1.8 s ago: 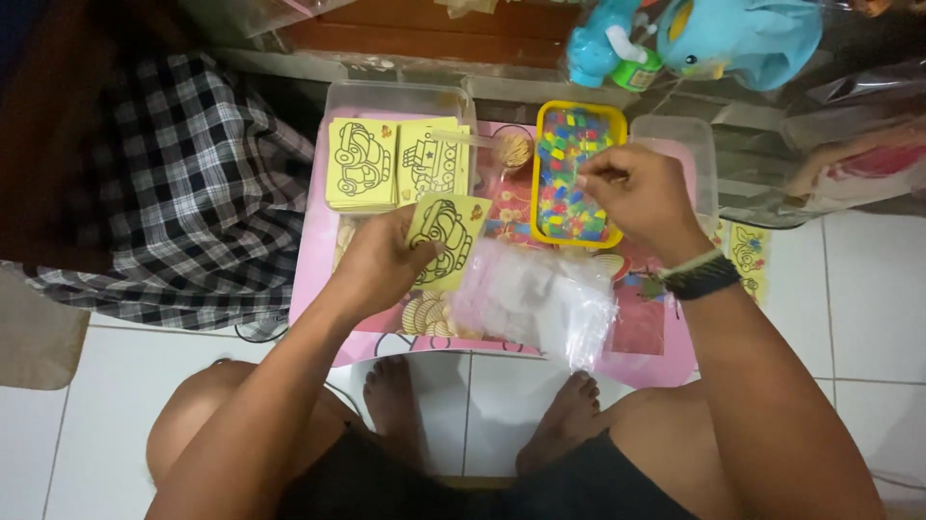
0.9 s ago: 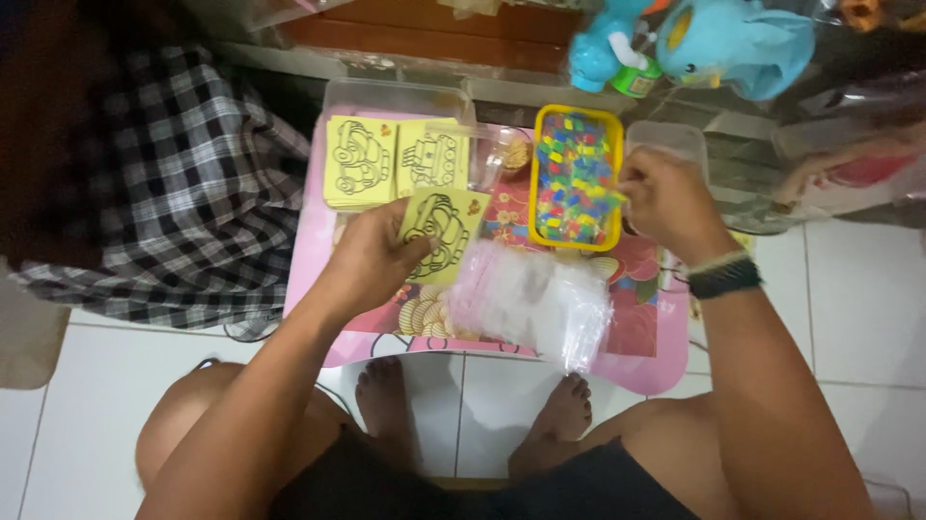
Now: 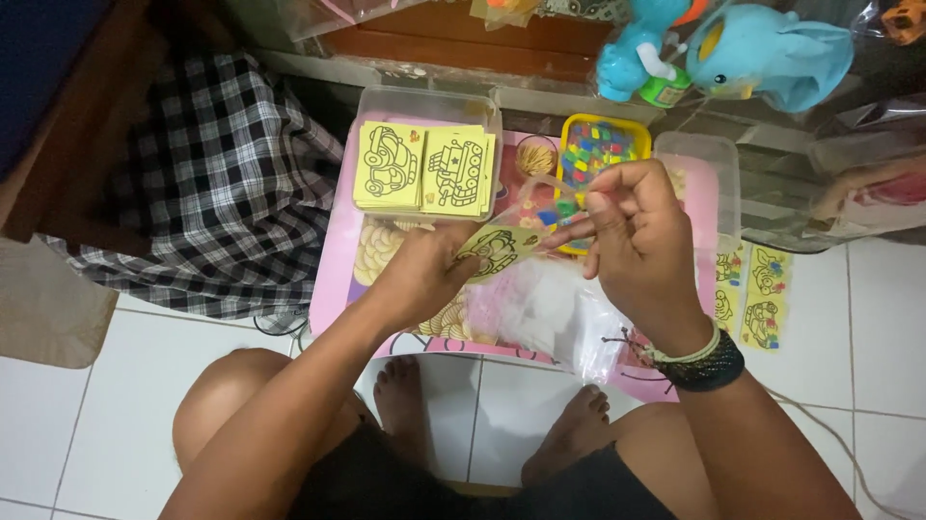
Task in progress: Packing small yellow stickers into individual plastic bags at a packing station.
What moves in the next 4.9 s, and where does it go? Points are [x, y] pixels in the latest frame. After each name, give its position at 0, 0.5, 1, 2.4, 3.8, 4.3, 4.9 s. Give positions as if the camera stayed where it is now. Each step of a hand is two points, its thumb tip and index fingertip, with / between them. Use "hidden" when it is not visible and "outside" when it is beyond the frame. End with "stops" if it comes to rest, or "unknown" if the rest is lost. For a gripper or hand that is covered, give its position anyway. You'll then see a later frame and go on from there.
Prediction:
yellow car sticker in clear bag: [495, 248] [496, 253] [429, 179] [398, 160] [487, 233] [494, 246] [497, 240]
strip of colored sand packets: [557, 212] [517, 245] hidden hidden hidden [500, 268] [523, 264]
left hand: [471, 266]/[481, 249] [479, 273]/[494, 247] [428, 214]/[430, 179] [380, 194]/[390, 158] [466, 254]/[472, 225] [475, 266]/[486, 240] [485, 261]/[492, 242]
right hand: [585, 204]/[594, 196] [540, 231]/[537, 223] [589, 157]/[580, 143] [544, 138]/[547, 140] [572, 211]/[575, 203] [536, 234]/[538, 231] [542, 221]/[538, 204]

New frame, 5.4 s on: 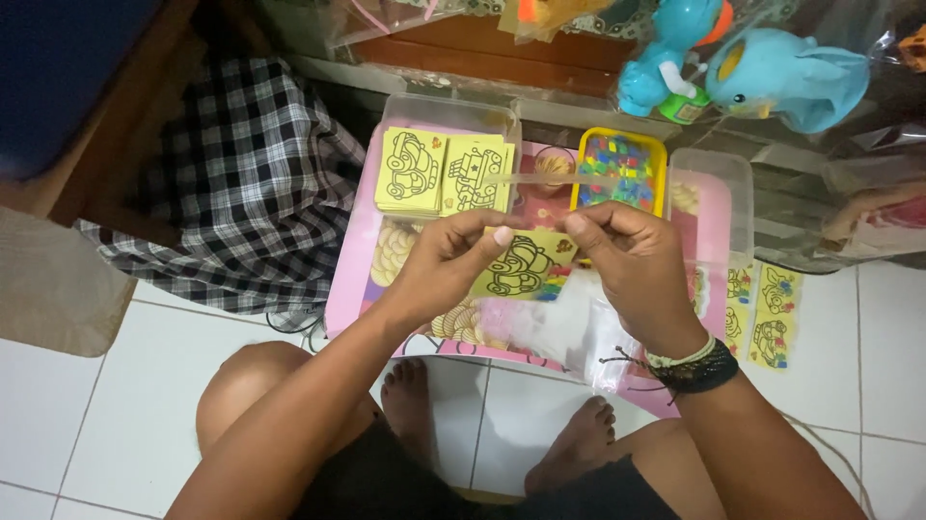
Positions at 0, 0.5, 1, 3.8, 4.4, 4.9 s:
yellow car sticker in clear bag: [524, 264] [520, 279] [519, 274] [741, 413] [752, 420] [752, 420]
strip of colored sand packets: [551, 283] [544, 305] [544, 296] hidden [746, 431] [746, 431]
gray power cord: [831, 448] [831, 448] [831, 448] [831, 448] [820, 470] [755, 499]
left hand: [510, 238]/[523, 220] [512, 256]/[528, 227] [516, 252]/[526, 214] unknown
right hand: [569, 219]/[563, 226] [570, 220]/[562, 228] [550, 250]/[552, 216] [663, 419]/[679, 409] [688, 432]/[692, 428] [621, 448]/[633, 436]

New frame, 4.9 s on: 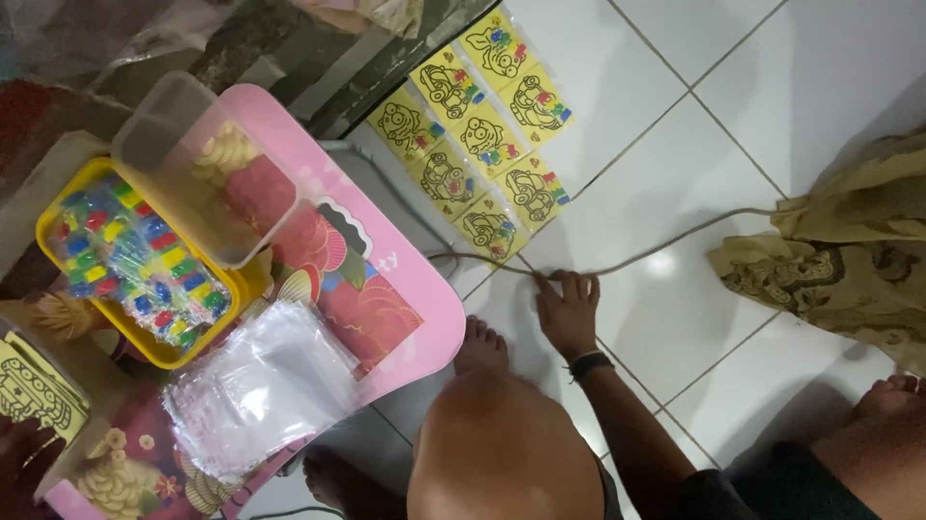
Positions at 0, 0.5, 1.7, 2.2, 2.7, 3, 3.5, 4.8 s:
yellow car sticker in clear bag: [532, 192] [532, 192] [532, 192] [532, 192] [533, 201] [549, 177] [546, 178] [538, 188]
gray power cord: [608, 270] [621, 303] [602, 302] [612, 323] [607, 309] stops
left hand: [471, 313]/[476, 309] [148, 381]/[165, 369] [13, 429]/[18, 407] outside outside [9, 458]/[17, 439] [25, 444]/[34, 428] [66, 442]/[76, 426]
right hand: [543, 291]/[538, 273] [526, 290]/[513, 264] [504, 313]/[504, 304] [511, 325]/[513, 310] [562, 215]/[553, 202] [560, 231]/[547, 203] [500, 249]/[491, 225] [514, 242]/[523, 209]

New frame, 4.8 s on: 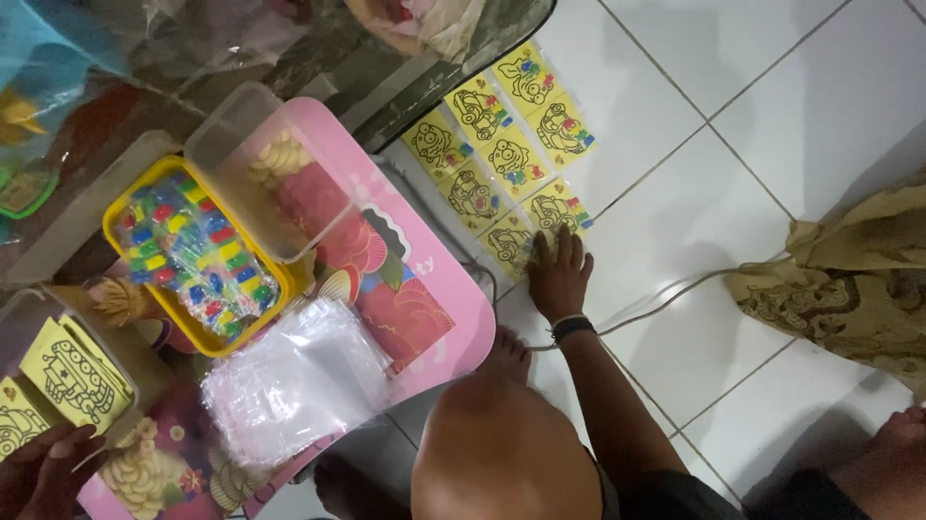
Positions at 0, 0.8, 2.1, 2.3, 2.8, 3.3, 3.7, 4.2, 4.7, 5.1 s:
yellow tank sticker: [75, 376] [75, 376] [75, 376] [75, 376] [75, 376] [75, 376] [137, 346] [29, 358] outside outside
clear plastic bag: hidden [243, 409] [169, 402] [167, 420] [186, 470] [165, 449] [64, 504] outside outside [109, 515]
left hand: [68, 444]/[79, 428] [147, 400]/[144, 379] [185, 498]/[198, 429] [140, 446]/[145, 401] [188, 449]/[191, 424] [135, 452]/[138, 428] [4, 500]/outside outside outside [99, 516]/[99, 493]
right hand: [531, 264]/[541, 232] [279, 345]/[257, 323] [216, 353]/[215, 355] [219, 394]/[219, 384] [166, 465]/[126, 446] [108, 404]/[109, 392] [172, 340]/[119, 295] [73, 300]/[58, 287] outside [1, 392]/[1, 383]

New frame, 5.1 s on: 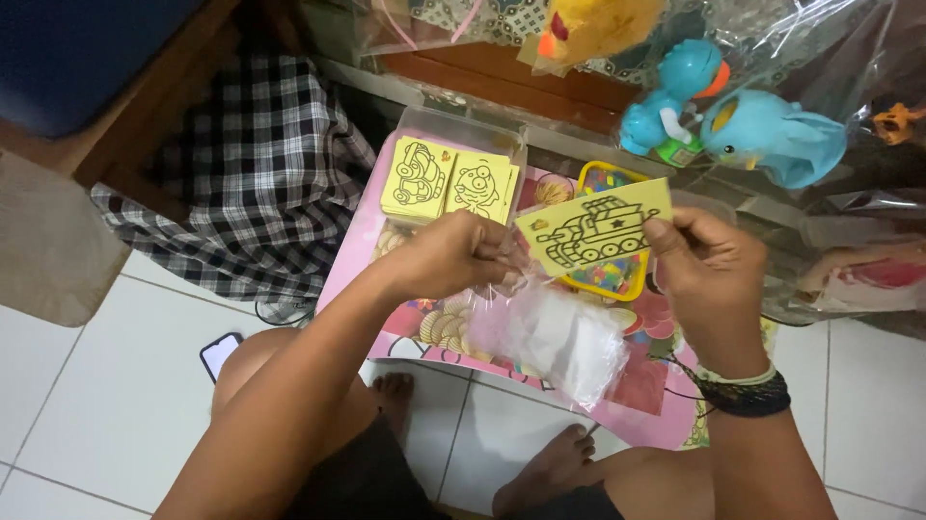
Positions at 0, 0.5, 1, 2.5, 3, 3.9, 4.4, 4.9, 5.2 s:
yellow tank sticker: [596, 230] [584, 240] [540, 255] [499, 247] [497, 250] [524, 251] [508, 245] [524, 257] [527, 263]
clear plastic bag: [503, 289] [506, 293] [527, 269] [501, 240] [500, 243] [529, 244] [511, 238] [530, 249] [535, 251]
strip of colored sand packets: hidden hidden hidden hidden [623, 266] [634, 235] [611, 242] [586, 251] [605, 228]
left hand: [505, 284]/[517, 275] [507, 285]/[525, 267] [516, 278]/[526, 268] [484, 263]/[487, 245] [478, 262]/[481, 247] [502, 267]/[507, 251] [488, 261]/[495, 241] [502, 270]/[508, 245] [503, 274]/[512, 250]
right hand: [653, 229]/[647, 221] [633, 229]/[626, 231] [568, 249]/[583, 236] [615, 271]/[625, 238] [622, 267]/[636, 250] [651, 246]/[651, 230] [633, 238]/[621, 233] [596, 258]/[590, 264] [635, 223]/[616, 227]

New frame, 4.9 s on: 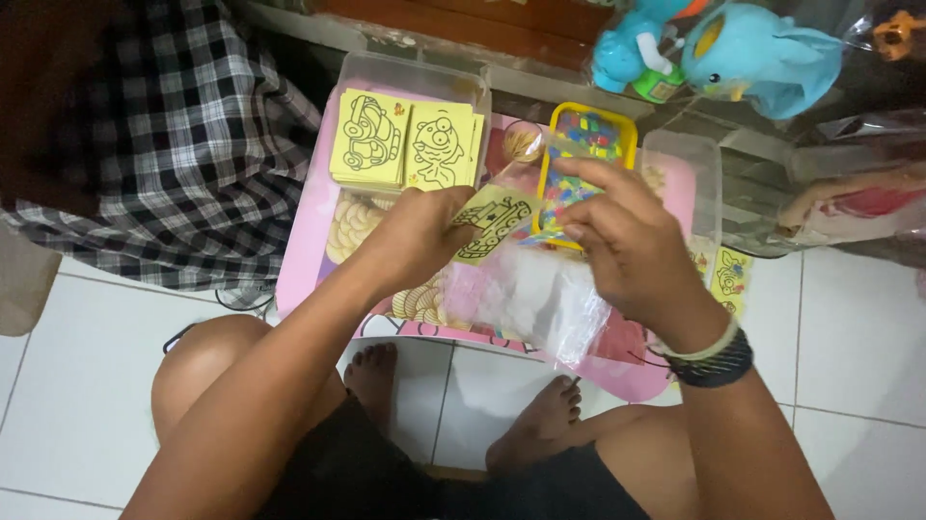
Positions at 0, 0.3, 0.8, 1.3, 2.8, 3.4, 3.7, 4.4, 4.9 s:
yellow tank sticker: [492, 224] [495, 230] [494, 238] [503, 231] [457, 168] [500, 230] [503, 231] [515, 230] [505, 223]
clear plastic bag: [499, 214] [504, 216] [504, 228] [510, 223] [464, 153] [509, 218] [511, 219] [517, 220] [510, 208]
strip of colored sand packets: [557, 214] [577, 187] [543, 217] [522, 231] [451, 178] [499, 237] [510, 240] [525, 262] [499, 252]
wooden toothpick: hidden hidden hidden hidden [607, 150] [541, 214] [532, 224] hidden hidden
left hand: [470, 239]/[475, 211] [471, 243]/[479, 215] [471, 249]/[485, 225] [475, 244]/[489, 219] [428, 191]/[421, 175] [476, 241]/[477, 222] [482, 247]/[490, 227] [504, 252]/[518, 200] [486, 177]/[495, 179]
right hand: [569, 221]/[562, 228] [609, 179]/[589, 185] [572, 202]/[557, 207] [568, 202]/[564, 182] [643, 158]/[648, 146] [572, 208]/[572, 206] [555, 218]/[551, 212] [553, 221]/[559, 214] [572, 182]/[564, 184]

